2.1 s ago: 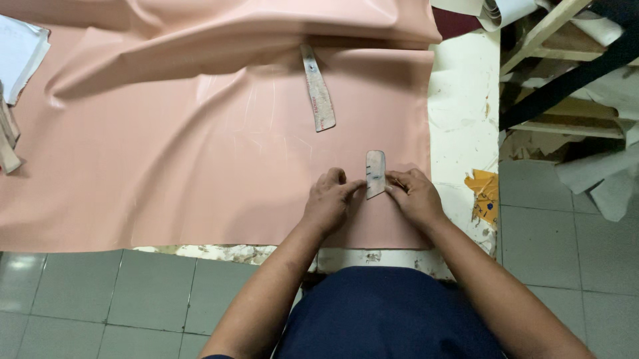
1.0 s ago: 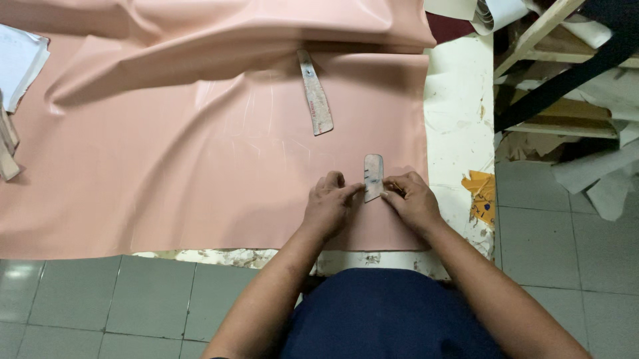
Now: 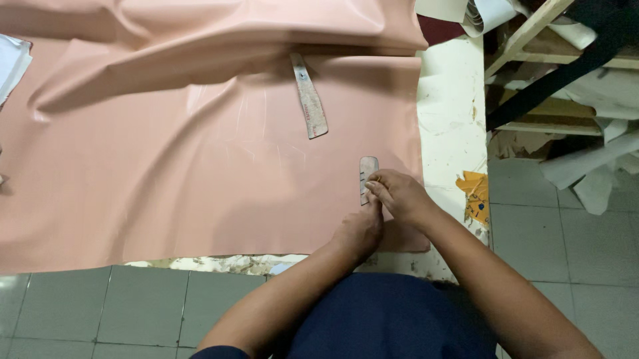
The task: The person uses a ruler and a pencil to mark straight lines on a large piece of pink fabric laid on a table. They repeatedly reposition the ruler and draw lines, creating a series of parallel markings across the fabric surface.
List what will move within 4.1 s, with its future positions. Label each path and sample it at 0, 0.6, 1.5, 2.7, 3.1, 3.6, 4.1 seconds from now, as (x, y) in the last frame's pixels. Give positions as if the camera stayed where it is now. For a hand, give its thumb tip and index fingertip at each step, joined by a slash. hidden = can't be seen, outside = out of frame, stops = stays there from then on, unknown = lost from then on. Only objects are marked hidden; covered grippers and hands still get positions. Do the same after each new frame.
thin yellowish marking pencil: (372, 179) (370, 180) (368, 160) (388, 193) (372, 201) (383, 181) (385, 187)
left hand: (374, 218)/(367, 193) (375, 218)/(368, 192) (368, 211)/(371, 203) (361, 198)/(358, 180) (362, 200)/(355, 178) (362, 201)/(356, 184) (355, 186)/(346, 180)
right hand: (369, 184)/(370, 181) (366, 185)/(369, 183) (365, 161)/(368, 162) (388, 193)/(390, 192) (374, 203)/(374, 201) (379, 183)/(380, 180) (380, 190)/(380, 181)

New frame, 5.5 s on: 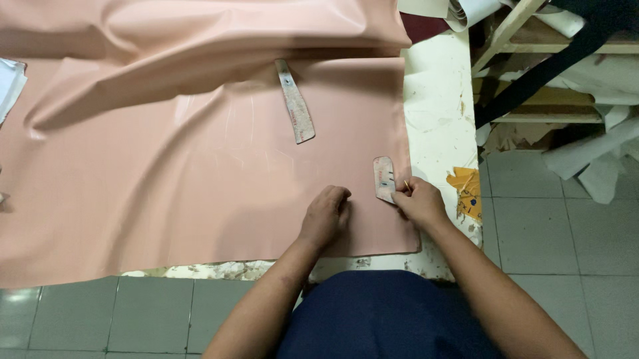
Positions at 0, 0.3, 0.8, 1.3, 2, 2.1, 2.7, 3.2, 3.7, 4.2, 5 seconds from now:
thin yellowish marking pencil: (407, 184) (407, 186) (405, 185) (406, 183) (381, 179) (381, 178) (389, 151) (404, 171) (406, 179) (406, 195) (400, 205)
left hand: (346, 204)/(346, 197) (347, 203)/(347, 196) (357, 207)/(376, 188) (376, 211)/(381, 198) (376, 224)/(379, 192) (377, 221)/(380, 193) (388, 216)/(387, 192) (383, 220)/(385, 203) (381, 219)/(382, 204) (375, 213)/(385, 199) (355, 210)/(377, 195)
right hand: (395, 194)/(400, 195) (394, 195)/(398, 196) (394, 196)/(397, 196) (399, 186)/(402, 190) (378, 184)/(381, 181) (377, 184)/(380, 182) (386, 154)/(388, 150) (401, 173)/(403, 171) (401, 180)/(402, 178) (405, 197)/(406, 193) (399, 207)/(398, 204)

